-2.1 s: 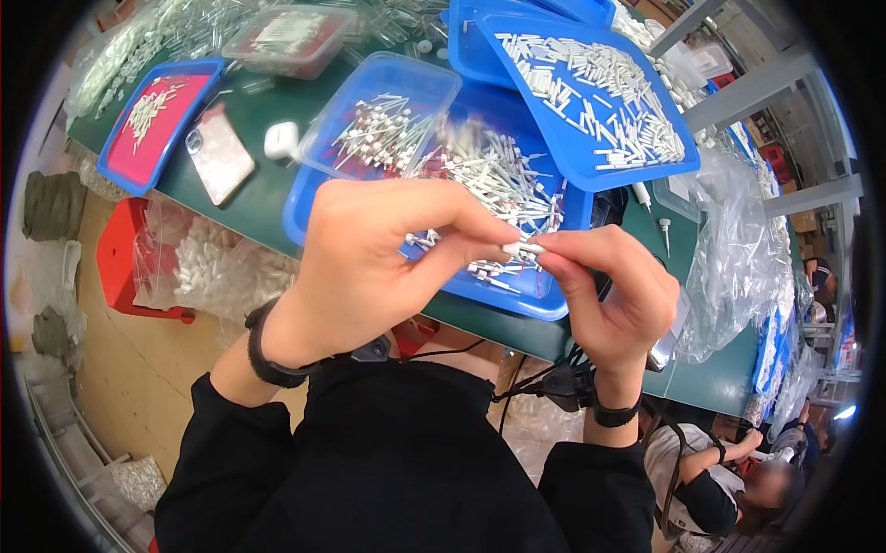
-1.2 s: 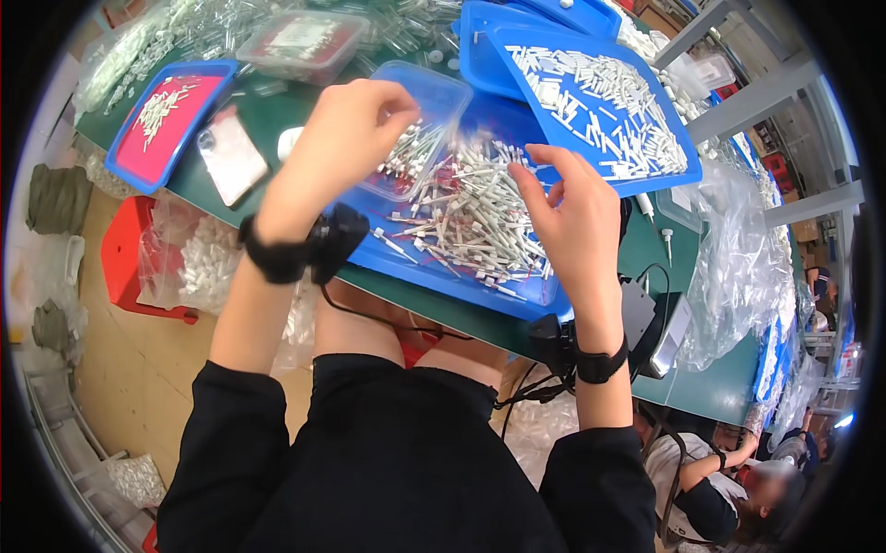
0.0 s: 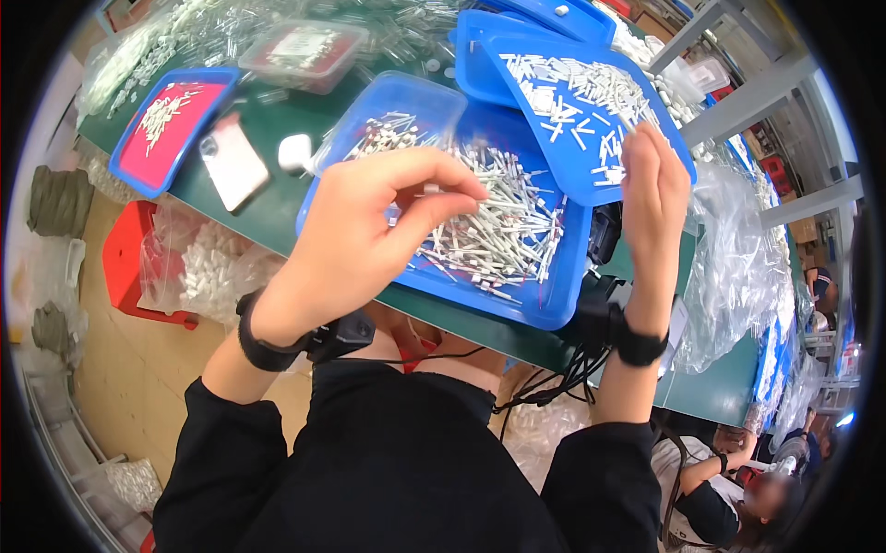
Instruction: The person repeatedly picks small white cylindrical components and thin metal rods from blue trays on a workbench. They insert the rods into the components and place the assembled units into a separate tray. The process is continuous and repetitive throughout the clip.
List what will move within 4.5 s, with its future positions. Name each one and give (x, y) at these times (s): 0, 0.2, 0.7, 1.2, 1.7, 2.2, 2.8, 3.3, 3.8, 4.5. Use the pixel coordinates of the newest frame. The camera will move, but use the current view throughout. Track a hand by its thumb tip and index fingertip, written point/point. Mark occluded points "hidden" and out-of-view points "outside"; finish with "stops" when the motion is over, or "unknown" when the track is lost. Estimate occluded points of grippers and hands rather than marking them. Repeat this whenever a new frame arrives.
thin rod with white collar: (464, 195) (518, 223) (536, 270) (511, 265) (506, 268) hidden hidden hidden hidden hidden
small white tube: hidden (572, 224) (561, 277) (533, 266) (521, 269) hidden hidden hidden hidden hidden
thin rod with white collar: hidden hidden hidden hidden hidden hidden hidden (519, 223) (539, 274) (533, 292)
small white tube: hidden hidden hidden hidden hidden hidden hidden (588, 233) (570, 276) (544, 292)
left hand: (445, 201)/(468, 191) (453, 219)/(487, 206) (475, 252)/(509, 255) (470, 258)/(500, 247) (464, 252)/(498, 247) (392, 145)/(391, 131) (376, 131)/(373, 121) (452, 214)/(474, 200) (475, 265)/(498, 257) (498, 290)/(518, 276)
right hand: (633, 139)/(622, 167) (574, 239)/(554, 216) (563, 289)/(549, 265) (539, 273)/(543, 260) (519, 275)/(523, 254) (580, 141)/(586, 123) (578, 131)/(586, 126) (587, 244)/(572, 216) (587, 280)/(585, 263) (541, 297)/(552, 280)

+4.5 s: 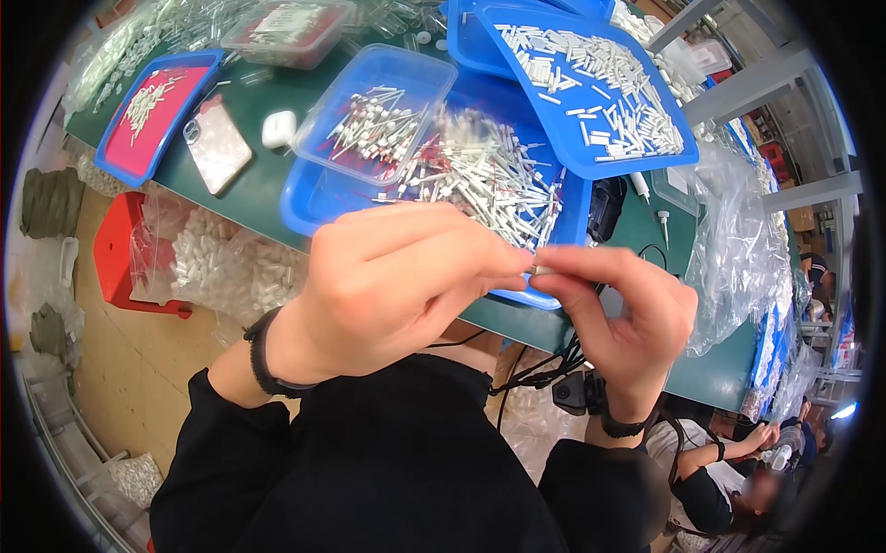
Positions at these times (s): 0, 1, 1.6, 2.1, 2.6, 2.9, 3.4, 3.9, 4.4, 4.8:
thin rod with white collar: hidden hidden hidden (458, 124) (481, 179) (491, 181) (512, 207) (505, 227) (506, 229) (503, 238)
small white tube: hidden hidden (571, 109) (540, 182) (560, 217) (549, 222) (551, 228) (530, 233) (526, 233) (531, 243)
left hand: (494, 267)/(516, 251) (452, 146)/(446, 123) (379, 120)/(380, 111) (486, 155)/(490, 144) (517, 214)/(520, 189) (524, 218)/(522, 195) (510, 234)/(522, 196) (473, 221)/(495, 210) (480, 227)/(502, 216) (478, 232)/(502, 224)
right hand: (541, 275)/(553, 256) (586, 138)/(591, 120) (580, 118)/(582, 111) (543, 198)/(537, 172) (560, 227)/(553, 206) (553, 232)/(550, 211) (548, 232)/(557, 221) (536, 234)/(545, 226) (530, 233)/(539, 229) (514, 244)/(531, 223)

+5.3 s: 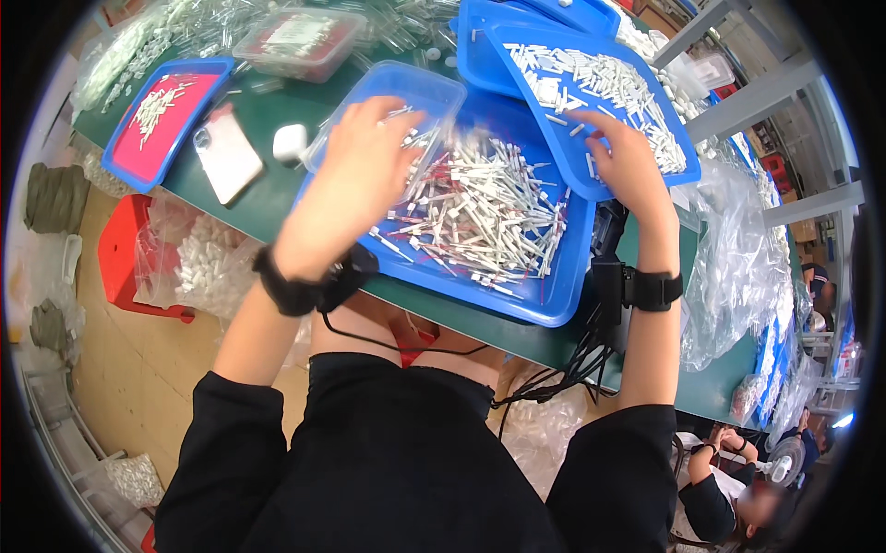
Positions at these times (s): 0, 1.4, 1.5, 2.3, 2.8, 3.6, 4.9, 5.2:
thin rod with white collar: hidden (396, 101) (395, 99) (547, 248) (546, 250) (535, 264) hidden hidden
small white tube: hidden (631, 186) (627, 187) (602, 262) (598, 262) (550, 265) hidden hidden
small white tube: hidden hidden hidden hidden hidden hidden (551, 128) (577, 114)
left hand: (416, 152)/(420, 122) (382, 117)/(378, 105) (382, 112)/(379, 99) (470, 226)/(494, 219) (466, 230)/(495, 225) (494, 247)/(526, 240) (403, 139)/(386, 132) (405, 136)/(401, 125)
right hand: (587, 142)/(580, 115) (628, 194)/(633, 184) (627, 195)/(632, 185) (602, 273)/(597, 250) (603, 267)/(599, 249) (556, 265)/(563, 260) (559, 133)/(563, 127) (581, 125)/(587, 122)

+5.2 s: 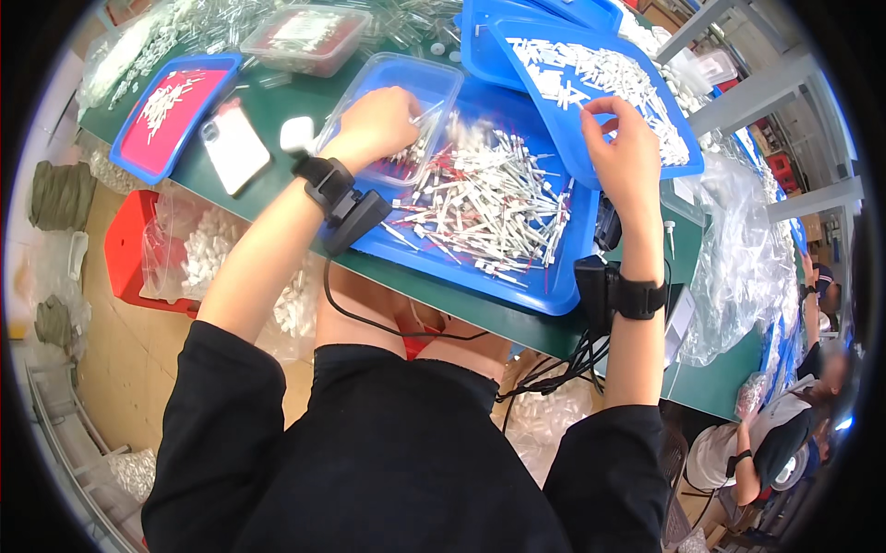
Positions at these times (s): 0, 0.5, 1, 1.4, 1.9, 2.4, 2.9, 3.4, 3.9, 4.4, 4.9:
thin rod with white collar: (426, 111) (470, 81) (569, 204) (543, 218) (544, 244) hidden hidden hidden hidden hidden hidden
small white tube: (581, 106) (608, 148) (615, 218) (587, 231) (557, 246) hidden hidden hidden hidden hidden hidden
thin rod with white collar: hidden hidden hidden hidden hidden hidden hidden (410, 76) (521, 163) (567, 222) (542, 234)
small white tube: hidden hidden hidden hidden hidden hidden hidden hidden (599, 138) (606, 237) (555, 236)
left hand: (412, 129)/(409, 118) (447, 90)/(450, 75) (500, 194)/(533, 182) (516, 211)/(534, 179) (531, 238)/(549, 220) (480, 168)/(504, 157) (400, 140)/(396, 131) (404, 87)/(407, 75) (456, 164)/(485, 149) (477, 203)/(516, 193) (511, 236)/(526, 215)
right hand: (585, 117)/(591, 114) (609, 167)/(607, 147) (607, 231)/(609, 208) (588, 238)/(594, 218) (556, 249)/(569, 238) (561, 191)/(573, 145) (560, 133)/(563, 124) (587, 144)/(591, 140) (604, 152)/(601, 131) (597, 246)/(595, 219) (564, 243)/(572, 233)

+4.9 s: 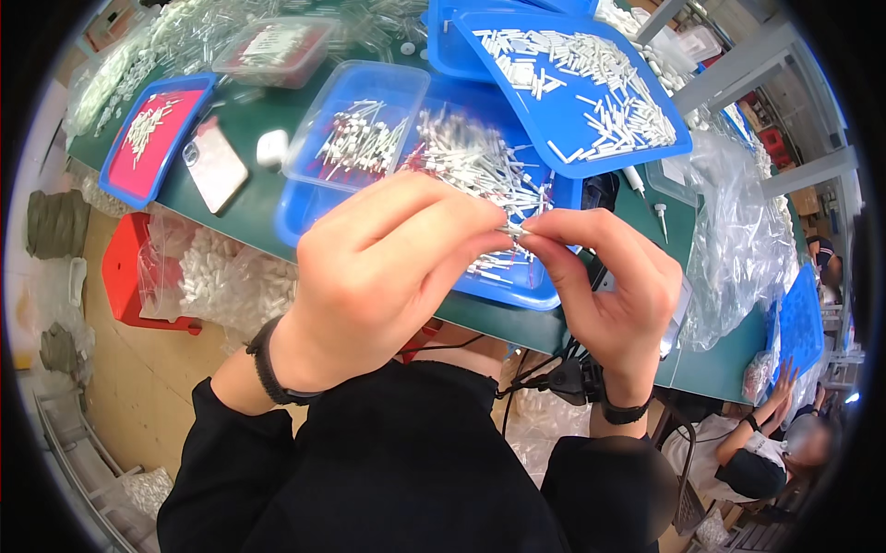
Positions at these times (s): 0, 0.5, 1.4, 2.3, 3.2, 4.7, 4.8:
thin rod with white collar: hidden hidden hidden (547, 176) (507, 215) hidden hidden
small white tube: hidden hidden (573, 111) (592, 178) (542, 220) hidden hidden
left hand: (479, 236)/(490, 213) (477, 253)/(499, 239) (366, 153)/(362, 143) (474, 170)/(505, 162) (482, 223)/(513, 205) (374, 147)/(369, 140) (378, 140)/(372, 135)
right hand: (538, 239)/(543, 227) (514, 256)/(514, 197) (577, 114)/(579, 108) (595, 189)/(606, 158) (549, 220)/(552, 210) (578, 133)/(578, 115) (581, 127)/(580, 110)

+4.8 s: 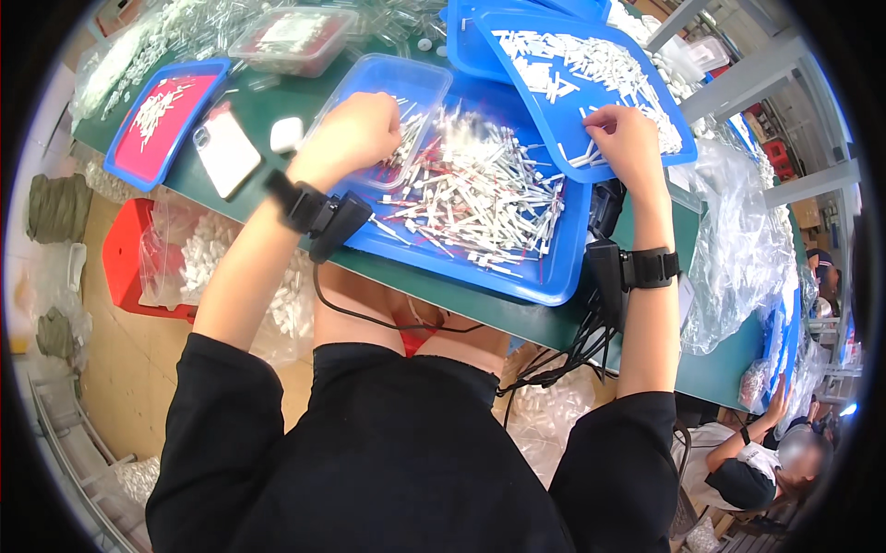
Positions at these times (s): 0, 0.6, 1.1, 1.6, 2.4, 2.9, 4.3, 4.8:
thin rod with white collar: hidden (479, 92) (494, 155) (513, 186) (511, 213) (504, 222) hidden hidden
small white tube: hidden (630, 118) (560, 206) (558, 221) (530, 222) (518, 226) hidden hidden
small white tube: hidden hidden hidden hidden hidden hidden (588, 228) (555, 227)
left hand: (392, 133)/(386, 127) (475, 127)/(484, 110) (514, 183)/(497, 141) (525, 214)/(517, 174) (484, 220)/(499, 204) (474, 228)/(489, 213) (496, 216)/(511, 200) (512, 231)/(533, 213)
right hand: (591, 130)/(590, 113) (632, 120)/(624, 129) (567, 202)/(551, 210) (544, 229)/(539, 218) (542, 231)/(546, 219) (516, 236)/(516, 177) (590, 238)/(583, 212) (560, 236)/(566, 219)

